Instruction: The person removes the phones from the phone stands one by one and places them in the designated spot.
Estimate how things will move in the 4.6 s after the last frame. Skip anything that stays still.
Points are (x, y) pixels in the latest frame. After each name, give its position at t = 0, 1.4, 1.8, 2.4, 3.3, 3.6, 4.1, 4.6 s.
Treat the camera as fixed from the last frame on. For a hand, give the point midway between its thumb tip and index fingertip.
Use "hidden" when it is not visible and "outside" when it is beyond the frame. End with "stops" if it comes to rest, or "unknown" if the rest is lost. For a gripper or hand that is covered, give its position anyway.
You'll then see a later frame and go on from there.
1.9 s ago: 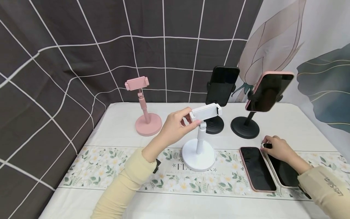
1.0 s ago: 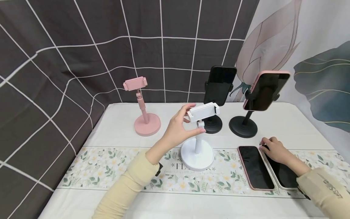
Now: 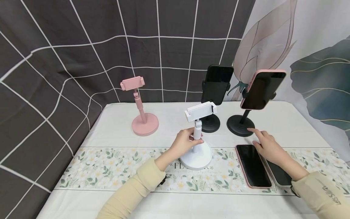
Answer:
white phone stand: (197, 136) (174, 104) stops
black phone stand: (211, 117) (211, 117) (211, 117) (211, 117) (208, 110) (198, 118) (187, 134) (190, 135)
phone in black case: (217, 85) (217, 85) (217, 85) (217, 85) (216, 88) (211, 94) (199, 112) (201, 115)
left hand: (205, 139) (180, 105) (177, 99) (206, 77) (206, 81) (199, 87) (189, 107) (191, 111)
right hand: (255, 136) (242, 138) (237, 124) (235, 82) (228, 80) (224, 86) (213, 105) (215, 109)

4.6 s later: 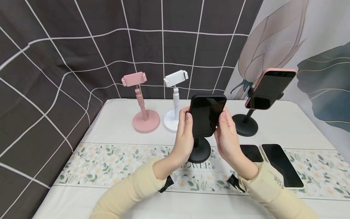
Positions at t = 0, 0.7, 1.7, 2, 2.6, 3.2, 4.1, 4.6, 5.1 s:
phone in black case: (206, 115) (204, 115) (202, 114) (201, 114) (201, 115) (204, 119) (204, 122) (205, 123) (203, 125)
left hand: (195, 110) (194, 114) (191, 117) (190, 118) (189, 119) (188, 120) (188, 119) (190, 119) (191, 119)
right hand: (220, 109) (215, 102) (190, 100) (191, 99) (193, 101) (194, 105) (195, 108) (195, 109) (195, 113)

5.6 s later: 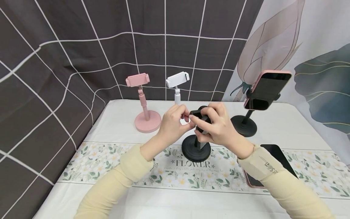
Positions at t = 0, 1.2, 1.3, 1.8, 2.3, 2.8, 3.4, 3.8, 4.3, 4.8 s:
phone in black case: (203, 126) (243, 149) (249, 144) (281, 150) (306, 158) (309, 166) (308, 166) (307, 166) stops
right hand: (196, 122) (235, 147) (241, 145) (269, 134) (289, 139) (289, 148) stops

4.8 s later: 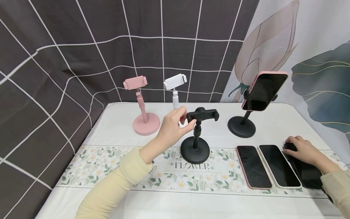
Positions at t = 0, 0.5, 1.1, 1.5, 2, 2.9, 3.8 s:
black phone stand: (197, 134) (197, 134) (196, 136) (196, 136) (200, 120) (213, 106) (216, 99)
left hand: (191, 121) (192, 121) (199, 115) (199, 115) (201, 99) (217, 85) (235, 99)
right hand: (288, 148) (287, 150) (286, 141) (266, 136) (244, 145) (237, 149) (292, 96)

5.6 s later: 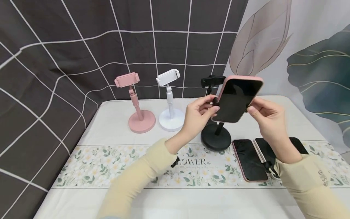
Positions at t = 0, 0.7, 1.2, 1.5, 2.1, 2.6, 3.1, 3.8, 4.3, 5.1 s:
black phone stand: (220, 127) (198, 143) (197, 144) (196, 144) (193, 147) (192, 147) (192, 146) (193, 147) stops
phone in pink case: (236, 99) (204, 120) (200, 121) (200, 121) (197, 119) (199, 120) (198, 121) (196, 124) (196, 126) (195, 129)
left hand: (220, 103) (190, 125) (188, 124) (186, 128) (187, 125) (185, 128) stops
right hand: (251, 102) (220, 122) (215, 123) (223, 106) (181, 106) (184, 108) (189, 110) (191, 115) (190, 118) (190, 123)

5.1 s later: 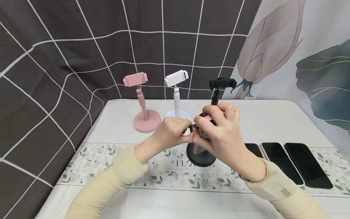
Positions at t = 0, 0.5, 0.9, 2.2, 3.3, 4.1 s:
black phone stand: (200, 151) (200, 152) (200, 152) (203, 142) stops
phone in pink case: (205, 131) (204, 133) (205, 134) (241, 138) (285, 113) (312, 130)
right hand: (200, 125) (201, 126) (202, 126) (250, 147) (290, 97) (308, 114)

